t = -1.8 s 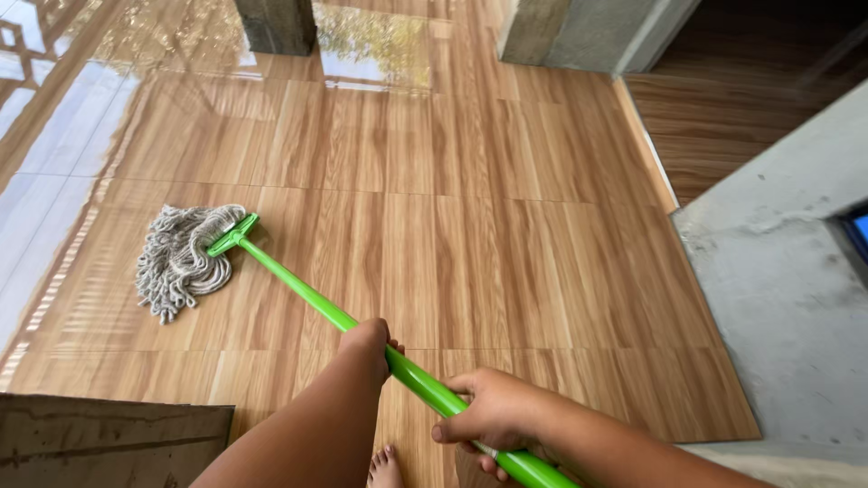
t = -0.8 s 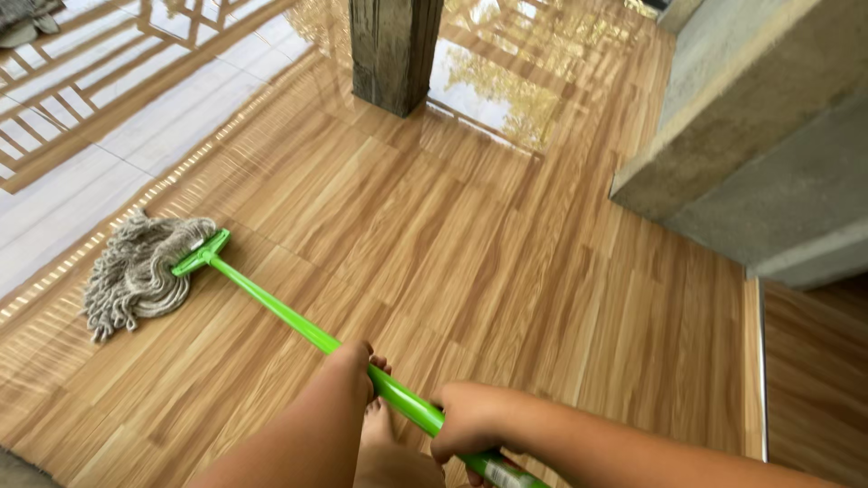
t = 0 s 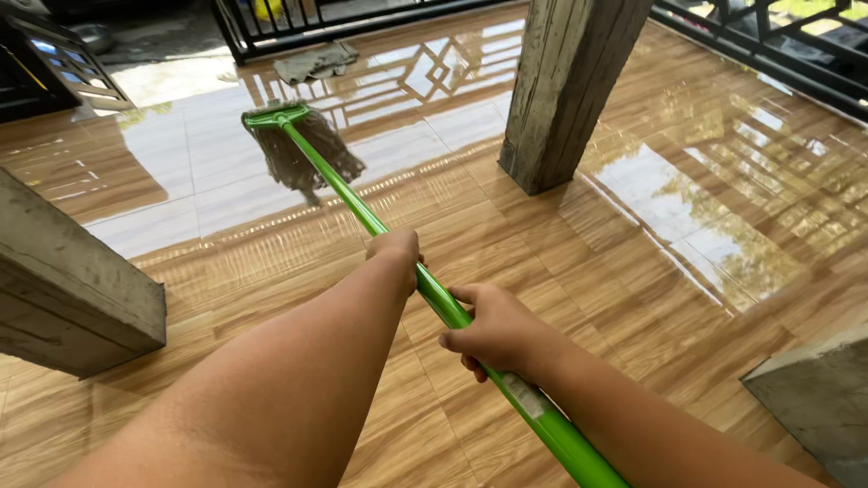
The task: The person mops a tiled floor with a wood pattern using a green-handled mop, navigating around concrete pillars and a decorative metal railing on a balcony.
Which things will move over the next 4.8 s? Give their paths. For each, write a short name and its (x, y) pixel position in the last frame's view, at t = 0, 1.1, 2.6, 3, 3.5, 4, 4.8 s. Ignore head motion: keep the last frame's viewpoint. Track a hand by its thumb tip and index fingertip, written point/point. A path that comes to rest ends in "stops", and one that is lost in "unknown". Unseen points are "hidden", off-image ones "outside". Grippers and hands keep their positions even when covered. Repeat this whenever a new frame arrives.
green-handled string mop: (366, 217) (333, 446) (290, 451) (252, 368) (205, 301) (169, 243) (164, 178)
left hand: (402, 242)/(404, 249) (407, 443)/(420, 455) (362, 453)/(384, 461) (329, 386)/(347, 395) (277, 330)/(288, 334) (251, 289)/(253, 286) (223, 217)/(232, 215)
right hand: (442, 343)/(440, 295) outside outside outside/(336, 428) (229, 374)/(254, 341) (156, 284)/(189, 272) (167, 184)/(189, 178)

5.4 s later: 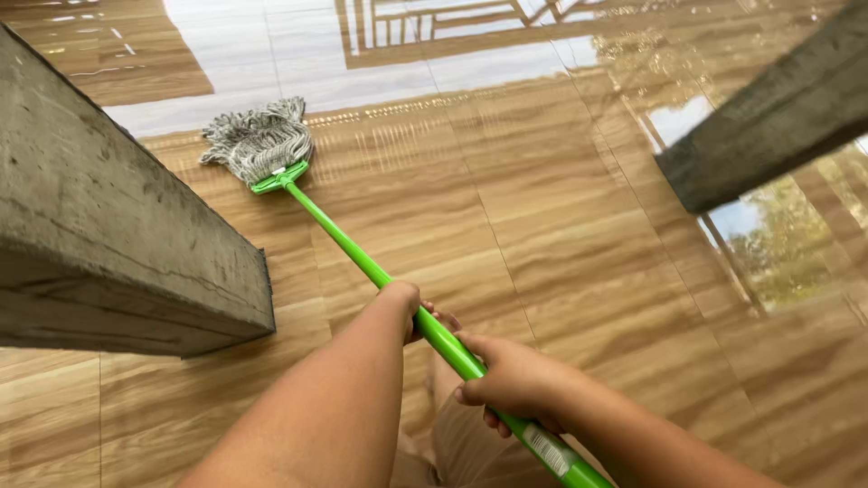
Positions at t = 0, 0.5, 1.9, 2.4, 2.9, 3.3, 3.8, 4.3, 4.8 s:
green-handled string mop: (362, 260) (461, 383) outside outside outside (769, 416) (697, 313) (701, 139) (670, 147)
left hand: (409, 293)/(423, 302) (485, 395)/(506, 407) outside outside outside (737, 426)/(759, 446) (681, 349)/(703, 359) (682, 197)/(707, 200) (661, 204)/(682, 208)
right hand: (458, 390)/(451, 328) outside outside outside outside outside outside/(840, 435) outside/(851, 199) (860, 234)/(811, 209)

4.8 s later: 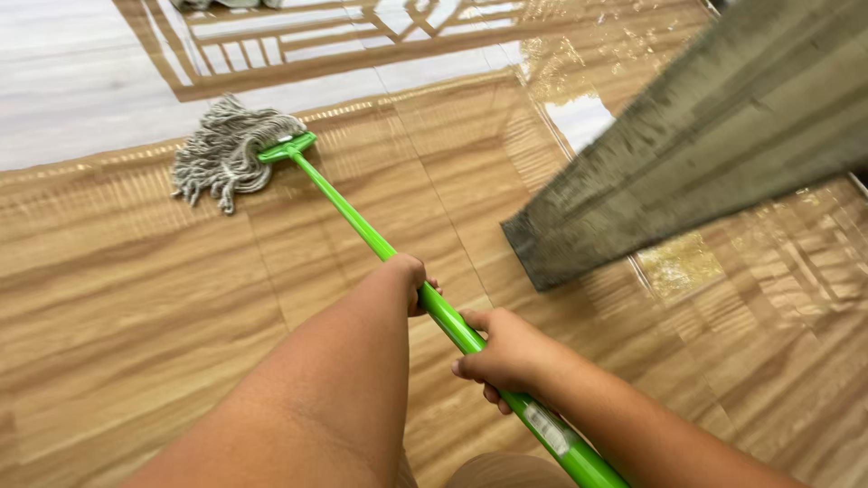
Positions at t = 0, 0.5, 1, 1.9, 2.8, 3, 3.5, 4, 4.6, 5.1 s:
green-handled string mop: (369, 233) (268, 134) (203, 50) outside (171, 71) (173, 96) (110, 230) (193, 376) outside outside
left hand: (414, 271)/(427, 279) (330, 186)/(339, 190) (264, 98)/(273, 106) (134, 47)/(141, 49) (242, 127)/(251, 135) (244, 146)/(253, 155) (202, 252)/(219, 263) (266, 381)/(282, 393) (319, 473)/outside outside
right hand: (456, 371)/(455, 322) (297, 215)/(316, 189) (235, 100)/(252, 87) (62, 12)/(98, 4) (192, 134)/(219, 114) (194, 165)/(221, 146) (167, 335)/(191, 289) outside/(285, 458) outside outside

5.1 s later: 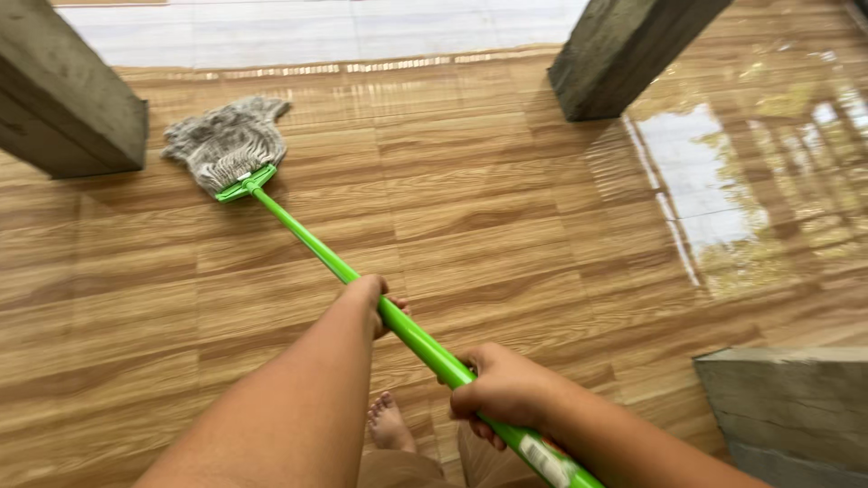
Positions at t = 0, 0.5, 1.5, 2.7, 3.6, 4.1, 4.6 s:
green-handled string mop: (335, 263) (474, 296) (440, 277) (383, 97) outside outside outside
left hand: (381, 287)/(389, 296) (523, 340)/(523, 345) (483, 310)/(486, 321) (416, 145)/(431, 155) (365, 21)/(373, 27) outside outside
right hand: (453, 408)/(451, 392) (540, 411)/(536, 395) (524, 388)/(519, 376) (421, 131)/(427, 138) outside outside outside

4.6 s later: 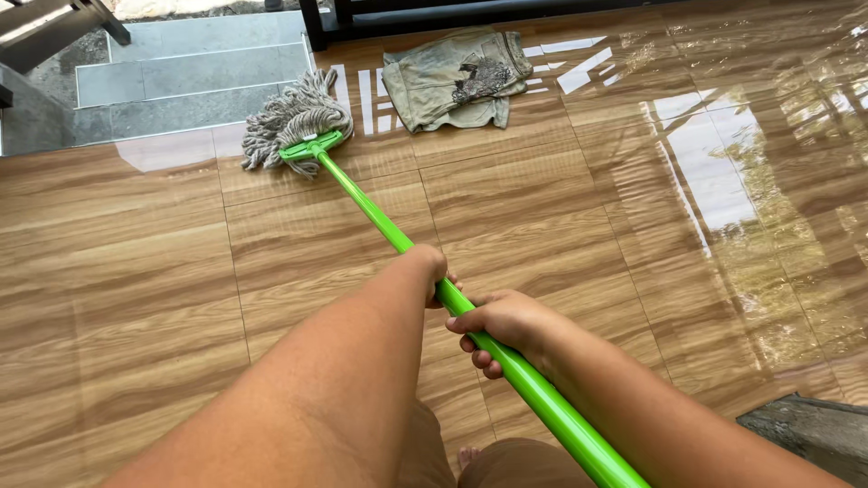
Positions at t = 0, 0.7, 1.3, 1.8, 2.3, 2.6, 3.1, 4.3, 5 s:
green-handled string mop: (392, 232) (364, 248) outside outside outside outside outside outside outside
left hand: (435, 263)/(448, 272) (411, 267)/(422, 273) (439, 463)/(457, 470) outside outside outside outside outside outside
right hand: (452, 325)/(460, 325) (440, 341)/(442, 332) outside outside outside outside outside outside outside

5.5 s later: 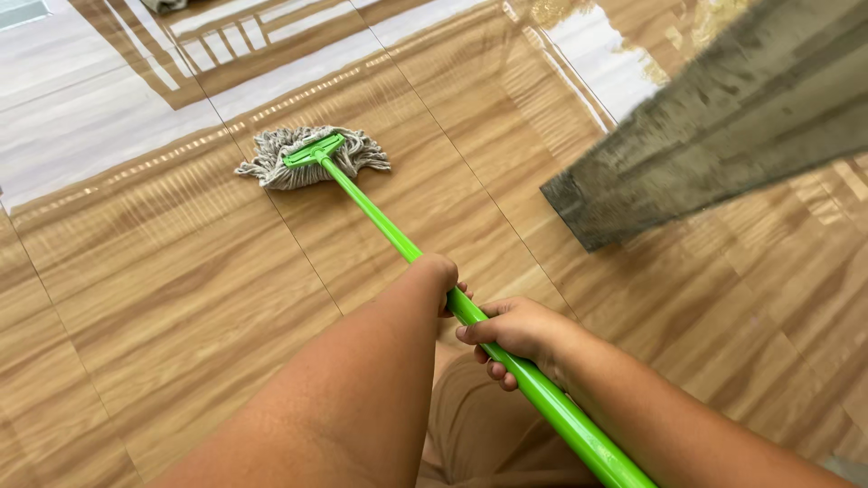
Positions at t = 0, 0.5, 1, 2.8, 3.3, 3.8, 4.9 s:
green-handled string mop: (395, 235) (549, 427) (456, 335) outside outside outside (677, 270)
left hand: (444, 275)/(454, 285) (570, 422)/(584, 432) (486, 364)/(499, 377) outside outside outside (627, 333)/(620, 346)
right hand: (461, 335)/(465, 338) outside (538, 481)/(544, 483) outside outside outside (679, 337)/(664, 328)

